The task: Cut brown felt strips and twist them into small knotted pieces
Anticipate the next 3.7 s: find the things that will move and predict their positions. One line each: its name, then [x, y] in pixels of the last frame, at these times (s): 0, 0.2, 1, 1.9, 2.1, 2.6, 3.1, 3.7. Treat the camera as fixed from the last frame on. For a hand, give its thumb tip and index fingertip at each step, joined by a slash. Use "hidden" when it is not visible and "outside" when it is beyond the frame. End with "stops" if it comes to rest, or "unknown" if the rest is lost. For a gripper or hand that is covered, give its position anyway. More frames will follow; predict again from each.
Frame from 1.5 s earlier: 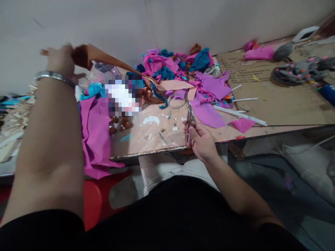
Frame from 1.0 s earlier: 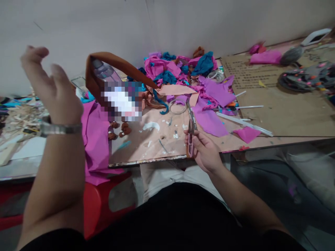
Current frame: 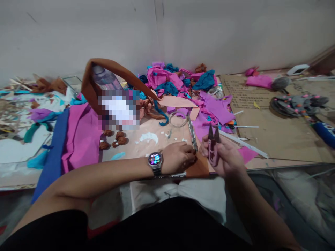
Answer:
shorter brown felt strip: [198, 168] [198, 168] [203, 165] [165, 147] [143, 146] [140, 143] [145, 138] [126, 136]
pink thread snips: [213, 146] [208, 129] hidden hidden hidden hidden hidden hidden
left hand: [195, 161]/[192, 162] [195, 161]/[193, 159] [199, 168]/[198, 167] [136, 109]/[143, 104] [84, 125]/[85, 118] [81, 137]/[72, 140] [100, 139]/[99, 137] [167, 138]/[169, 136]
right hand: [216, 145]/[205, 139] [203, 131]/[201, 124] [200, 140]/[198, 137] [182, 179]/[177, 172] [178, 154]/[180, 156] [176, 138]/[178, 137] [175, 134]/[172, 131] [173, 137]/[170, 132]

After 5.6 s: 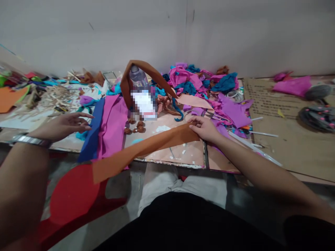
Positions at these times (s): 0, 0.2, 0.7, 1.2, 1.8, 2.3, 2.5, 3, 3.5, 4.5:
shorter brown felt strip: [147, 146] [156, 144] [160, 140] [151, 129] [143, 124] [139, 125] [140, 126] [138, 126] [140, 126] [140, 127]
left hand: [85, 145]/[78, 132] [115, 125]/[112, 129] [137, 152]/[142, 139] [118, 121]/[111, 117] [186, 136]/[185, 132] [187, 129]/[187, 130] [186, 129]/[187, 130] [185, 130]/[185, 125] [182, 134]/[190, 128] [182, 134]/[188, 128]
right hand: [191, 128]/[187, 124] [192, 128]/[188, 123] [194, 123]/[190, 119] [193, 129]/[188, 124] [190, 129]/[188, 117] [189, 131]/[188, 119] [186, 130]/[187, 120] [190, 129]/[190, 128] [192, 128]/[194, 129] [190, 130]/[189, 131]

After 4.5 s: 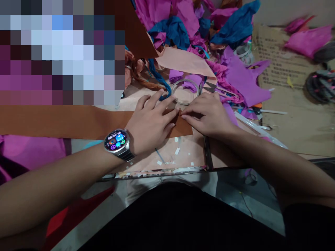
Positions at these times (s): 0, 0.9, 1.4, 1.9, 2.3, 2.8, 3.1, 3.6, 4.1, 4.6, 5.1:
shorter brown felt strip: [86, 121] [85, 122] [85, 122] [85, 122] [83, 122] [85, 123] [85, 123] [84, 123] [83, 123] stops
left hand: [173, 123]/[181, 111] [173, 125]/[184, 108] [173, 126]/[184, 107] [174, 126]/[182, 112] [173, 126]/[185, 109] [172, 128]/[186, 110] [172, 127]/[185, 108] [174, 126]/[181, 110] [175, 127]/[184, 109] [176, 130]/[183, 110] [177, 129]/[184, 109]
right hand: [184, 115]/[182, 116] [184, 116]/[182, 117] [185, 116]/[183, 118] [185, 117]/[182, 119] [185, 116]/[183, 118] [194, 114]/[183, 118] [192, 116]/[182, 118] [187, 117]/[182, 119] [188, 117]/[183, 118] [197, 114]/[182, 115] [198, 114]/[188, 120]

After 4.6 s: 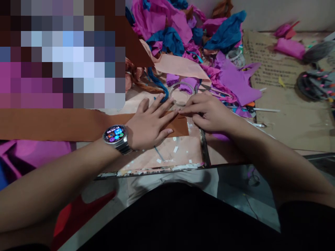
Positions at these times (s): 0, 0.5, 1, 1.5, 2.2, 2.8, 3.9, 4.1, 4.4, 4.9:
left hand: [174, 129]/[180, 110] [174, 128]/[181, 109] [173, 129]/[180, 109] [174, 129]/[180, 109] [173, 129]/[181, 108] [176, 133]/[184, 114] [170, 124]/[175, 109] [169, 122]/[172, 115] [169, 120]/[170, 120] [170, 123]/[173, 123]
right hand: [193, 114]/[179, 115] [195, 114]/[185, 120] [196, 114]/[190, 121] [192, 115]/[179, 117] [194, 115]/[185, 120] [195, 115]/[187, 121] [192, 116]/[185, 121] [189, 115]/[183, 117] [184, 113]/[180, 114] [184, 109]/[194, 120]

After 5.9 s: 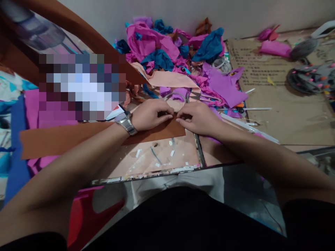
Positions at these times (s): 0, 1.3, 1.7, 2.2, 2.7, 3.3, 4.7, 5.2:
left hand: [172, 116]/[173, 117] [168, 114]/[172, 116] [168, 117]/[171, 116] [165, 115]/[170, 116] [164, 116]/[170, 116] [164, 119]/[171, 118] [163, 125]/[169, 118] [160, 126]/[168, 118]
right hand: [179, 120]/[178, 121] [179, 121]/[173, 121] [179, 120]/[174, 121] [181, 121]/[174, 121] [183, 121]/[174, 122] [185, 117]/[174, 120] [186, 122]/[181, 126] [183, 120]/[171, 120]

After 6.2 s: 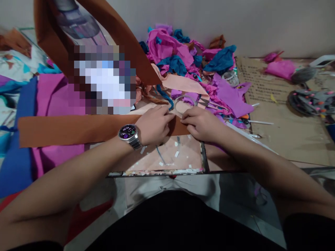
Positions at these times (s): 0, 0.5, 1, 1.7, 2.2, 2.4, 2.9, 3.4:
shorter brown felt strip: [105, 128] [102, 140] [100, 142] [96, 145] [96, 143] [95, 143] [95, 140] [94, 140]
left hand: [168, 124]/[173, 119] [169, 125]/[172, 120] [170, 125]/[173, 120] [168, 119]/[172, 113] [174, 122]/[175, 119] [175, 119]/[174, 122] [173, 114]/[170, 120] [172, 115]/[170, 120]
right hand: [188, 124]/[181, 126] [190, 122]/[187, 126] [191, 122]/[185, 126] [187, 118]/[182, 116] [180, 125]/[179, 127] [181, 125]/[178, 122] [181, 124]/[178, 114] [182, 119]/[181, 110]

